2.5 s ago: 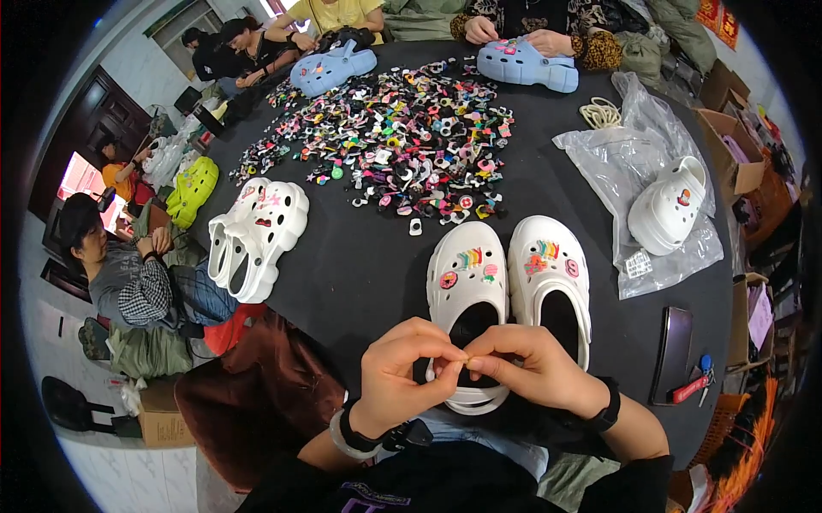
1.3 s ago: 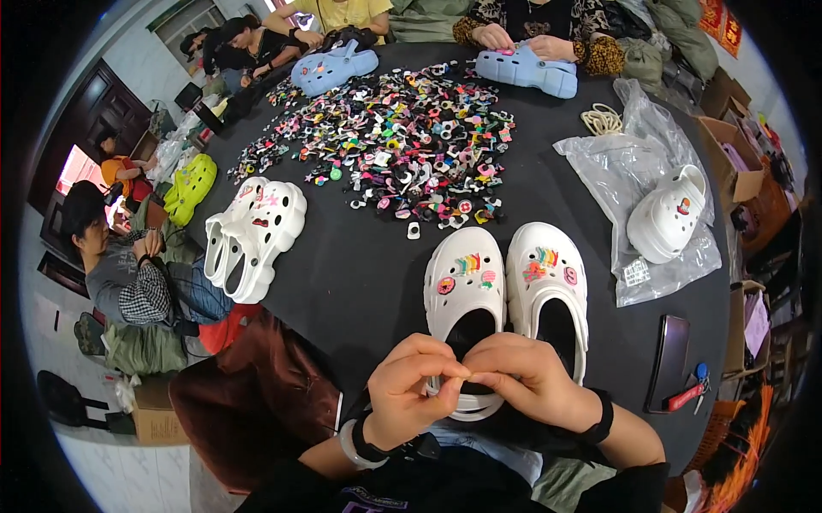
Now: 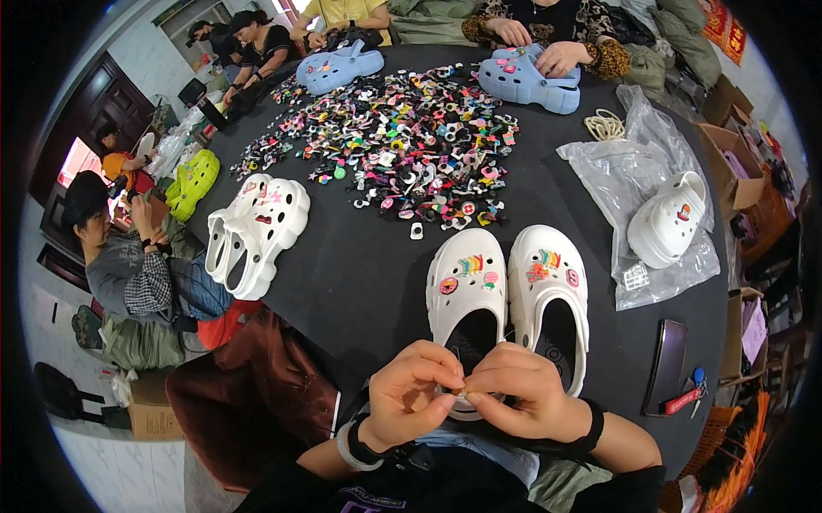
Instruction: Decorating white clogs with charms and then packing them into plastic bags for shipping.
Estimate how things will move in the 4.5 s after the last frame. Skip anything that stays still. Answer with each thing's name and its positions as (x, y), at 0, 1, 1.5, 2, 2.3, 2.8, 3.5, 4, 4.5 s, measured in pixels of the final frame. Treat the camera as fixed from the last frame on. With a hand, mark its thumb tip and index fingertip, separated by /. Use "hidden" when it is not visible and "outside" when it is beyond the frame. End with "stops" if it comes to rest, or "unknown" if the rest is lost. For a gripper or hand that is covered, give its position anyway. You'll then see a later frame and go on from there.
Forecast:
thin clear plastic tie: (460, 391) (466, 387) (465, 386) (465, 381) (466, 374) (466, 374) (464, 379) (501, 349) (502, 365)
left hand: (452, 399)/(456, 383) (460, 392)/(462, 379) (460, 391)/(457, 378) (461, 387)/(461, 370) (455, 378)/(455, 366) (460, 379)/(458, 368) (461, 381)/(457, 373) (385, 339)/(383, 332) (407, 384)/(410, 371)
right hand: (472, 401)/(466, 390) (472, 395)/(464, 382) (472, 394)/(461, 381) (474, 391)/(470, 382) (477, 382)/(474, 373) (475, 381)/(464, 376) (479, 390)/(470, 383) (542, 330)/(532, 323) (556, 356)/(548, 335)

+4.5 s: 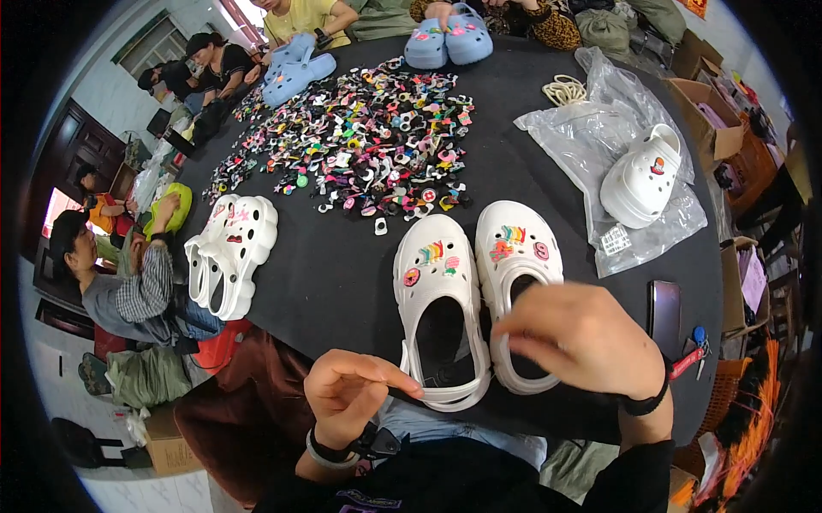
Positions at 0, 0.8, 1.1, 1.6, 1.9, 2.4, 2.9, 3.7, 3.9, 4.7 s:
white clog with rainbow, flower and pink charms: (519, 282) (519, 282) (547, 286) (529, 291) stops
thin clear plastic tie: (469, 354) (547, 313) (592, 251) (543, 221) (552, 193) (555, 186) (552, 193) (526, 297) (396, 472) hidden
left hand: (377, 383)/(376, 370) (447, 377)/(447, 357) (474, 381)/(482, 355) (488, 331)/(507, 275) (487, 330)/(486, 310) (499, 322)/(491, 318) (493, 303)/(492, 298) (427, 419)/(438, 354) (436, 482)/(444, 440) (266, 414)/(258, 404)
right hand: (527, 337)/(514, 317) (568, 331)/(569, 323) (616, 284)/(618, 273) (579, 227)/(570, 230) (578, 200)/(578, 212) (576, 200)/(578, 211) (577, 202)/(577, 213) (689, 356)/(667, 362) (471, 475)/(462, 470) (472, 450)/(444, 413)

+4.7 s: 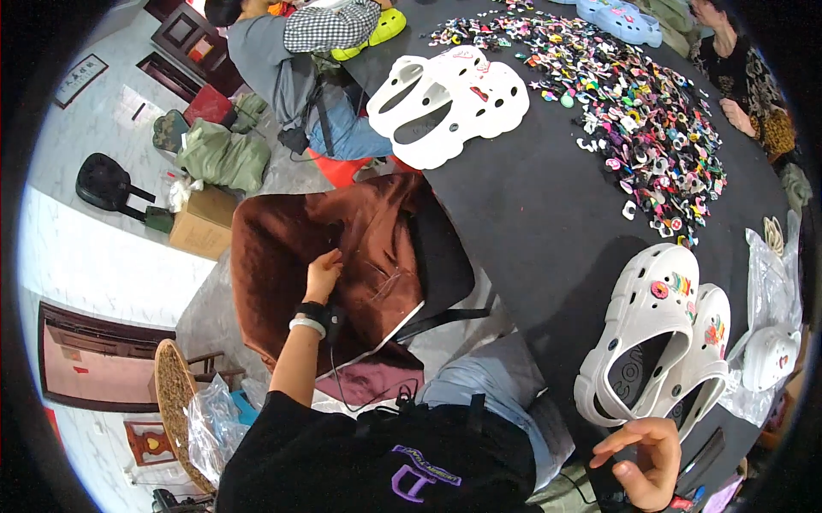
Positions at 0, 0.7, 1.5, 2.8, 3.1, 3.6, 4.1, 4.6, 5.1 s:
white clog with rainbow, donut and strawberry charms: (638, 331) (638, 331) (643, 324) (636, 374) (628, 373) (638, 372) stops
white clog with rainbow, flower and pink charms: (700, 355) (700, 355) (698, 357) (693, 345) (688, 342) (698, 341) (703, 342) stops
small round pink charm: hidden hidden hidden hidden hidden (669, 217) (645, 212) (652, 219) (659, 227)
left hand: (341, 264)/(339, 250) (348, 281)/(346, 277) (568, 388)/(602, 333) (615, 258)/(623, 246) (651, 199)/(656, 190) (653, 213)/(656, 207) (631, 208)/(628, 209) (643, 223)/(656, 214) (652, 223)/(658, 214)
right hand: (610, 470)/(621, 427) (668, 445)/(681, 414) (648, 414)/(662, 369) (665, 416)/(670, 391) (656, 414)/(654, 391) (666, 411)/(673, 389) (662, 423)/(673, 395) (665, 421)/(677, 392) unknown

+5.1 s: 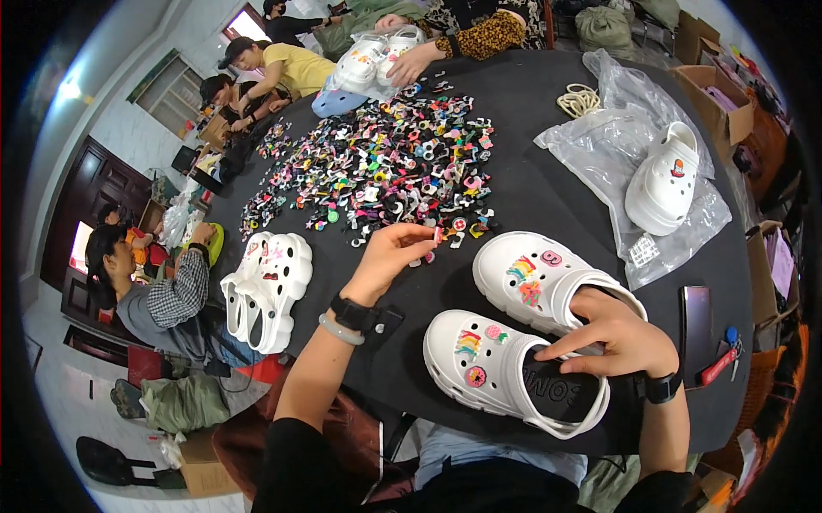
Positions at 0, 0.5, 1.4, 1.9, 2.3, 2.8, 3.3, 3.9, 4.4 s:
pink and red patterned charm: (438, 236) (402, 274) (455, 335) (490, 353) (486, 356) (484, 357) (485, 357) (488, 364) (486, 365)
left hand: (435, 250)/(438, 236) (393, 282)/(403, 266) (446, 342)/(455, 320) (481, 362)/(484, 346) (479, 364)/(483, 349) (471, 372)/(483, 358) (472, 369)/(479, 357) (482, 376)/(483, 364) (486, 375)/(483, 362)

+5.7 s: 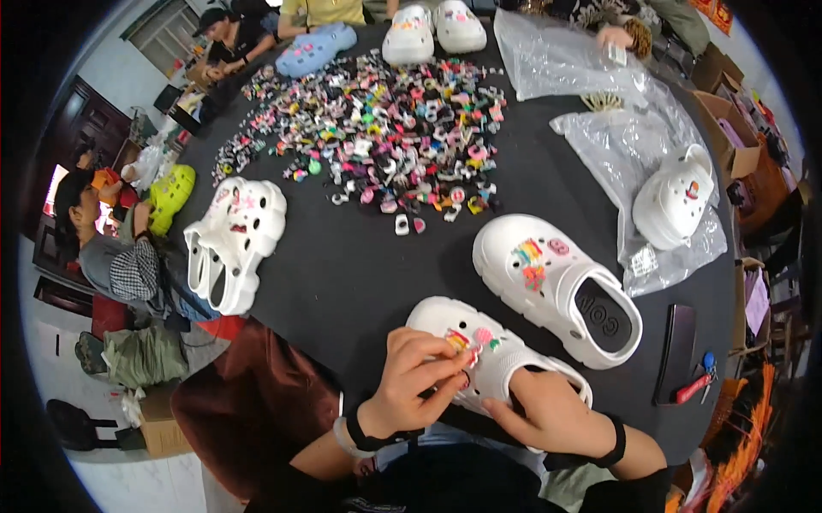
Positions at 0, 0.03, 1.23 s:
left hand: (458, 376)/(466, 361) (459, 378)/(466, 361) (444, 372)/(450, 344)

